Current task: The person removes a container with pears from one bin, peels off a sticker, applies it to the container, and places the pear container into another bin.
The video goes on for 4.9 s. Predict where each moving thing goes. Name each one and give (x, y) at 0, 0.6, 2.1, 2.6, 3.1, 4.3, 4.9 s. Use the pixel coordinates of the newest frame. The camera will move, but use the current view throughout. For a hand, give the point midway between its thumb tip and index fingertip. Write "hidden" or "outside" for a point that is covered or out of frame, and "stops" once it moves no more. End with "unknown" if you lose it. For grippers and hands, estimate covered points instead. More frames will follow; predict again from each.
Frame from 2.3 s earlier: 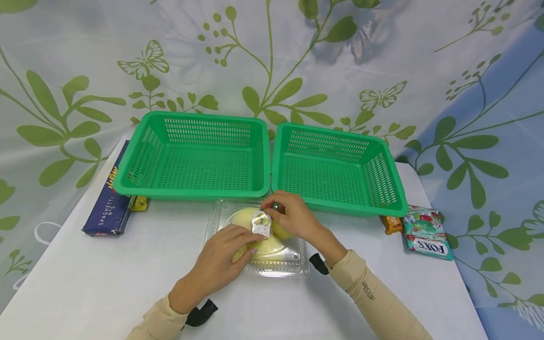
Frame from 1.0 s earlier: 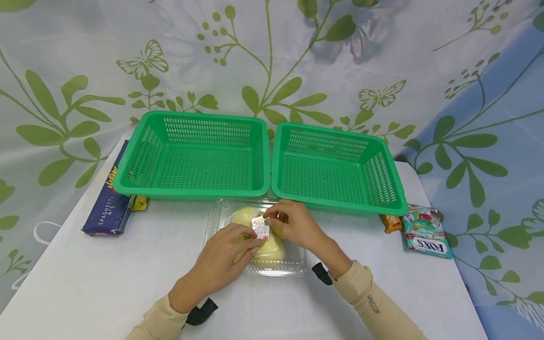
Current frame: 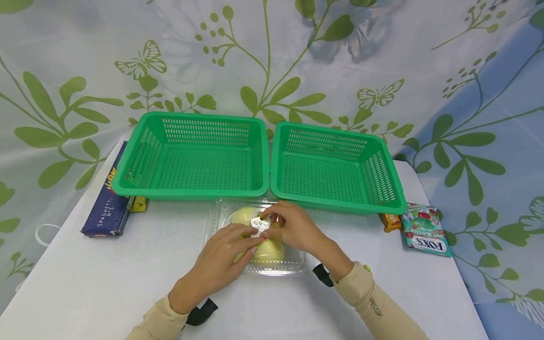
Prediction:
left hand: (262, 246) (257, 230) stops
right hand: (265, 228) (264, 223) (262, 225) (263, 226) (264, 228) (264, 231) (268, 240)

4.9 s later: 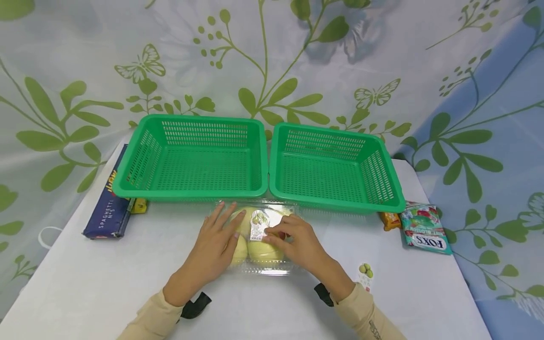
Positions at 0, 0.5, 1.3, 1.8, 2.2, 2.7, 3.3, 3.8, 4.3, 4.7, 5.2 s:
left hand: (244, 223) (232, 220) (219, 218) (213, 227) (210, 228) stops
right hand: (267, 239) (283, 223) (301, 214) (305, 215) (306, 219) (308, 221) (309, 225) (310, 228) (310, 229) stops

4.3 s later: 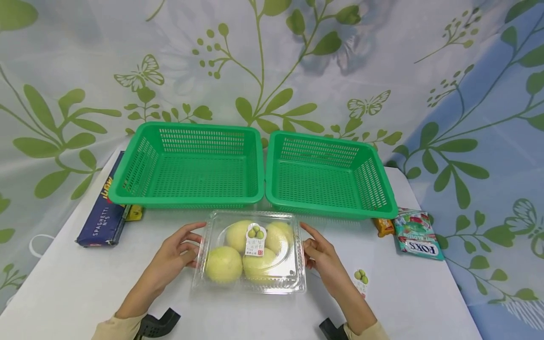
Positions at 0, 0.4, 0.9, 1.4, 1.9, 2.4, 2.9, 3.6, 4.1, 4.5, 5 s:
clear plastic container of pears: (251, 252) (251, 251) (252, 251) (254, 250) (256, 250) (258, 249) (257, 239) (257, 231) (262, 227) (266, 224) (268, 221)
white sticker with pear picture: (255, 240) (256, 239) (256, 238) (259, 238) (260, 237) (261, 236) (261, 225) (262, 217) (267, 213) (270, 210) (272, 206)
left hand: (203, 238) (202, 236) (203, 235) (204, 234) (203, 233) (204, 233) (201, 223) (202, 214) (207, 209) (212, 206) (213, 205)
right hand: (306, 234) (308, 233) (310, 232) (314, 232) (316, 229) (318, 227) (318, 218) (320, 211) (326, 206) (330, 204) (330, 199)

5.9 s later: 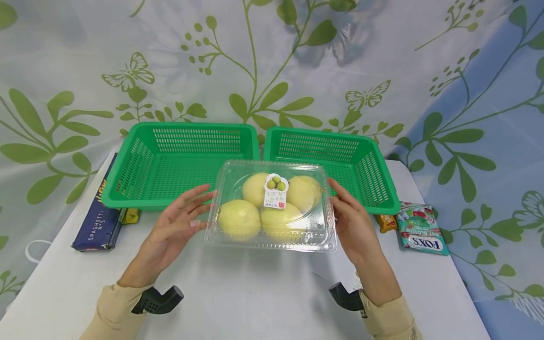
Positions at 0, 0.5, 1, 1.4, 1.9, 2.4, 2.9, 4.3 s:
clear plastic container of pears: (271, 206) (277, 201) (277, 198) (280, 193) (287, 188) (293, 183) (298, 179) (309, 173)
white sticker with pear picture: (275, 191) (281, 187) (281, 184) (283, 180) (291, 174) (298, 169) (304, 165) (314, 159)
left hand: (206, 204) (211, 202) (216, 203) (223, 204) (234, 199) (242, 198) (251, 192) (265, 180)
right hand: (337, 186) (339, 178) (337, 176) (338, 171) (343, 169) (348, 163) (353, 160) (360, 157)

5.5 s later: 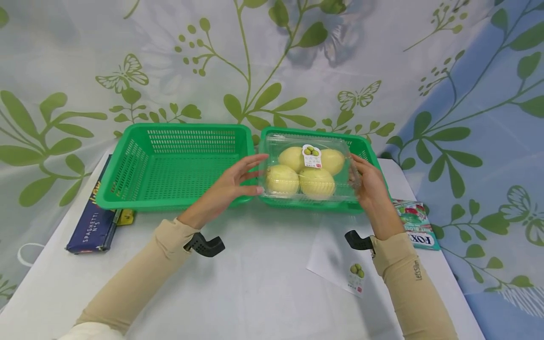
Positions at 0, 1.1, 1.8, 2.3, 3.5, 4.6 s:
white sticker with pear picture: (312, 157) (315, 155) (315, 160) (316, 162) (312, 165) (309, 169)
left hand: (269, 172) (278, 167) (284, 172) (286, 172) (296, 181) (294, 183)
right hand: (355, 155) (357, 156) (358, 159) (357, 163) (352, 172) (346, 178)

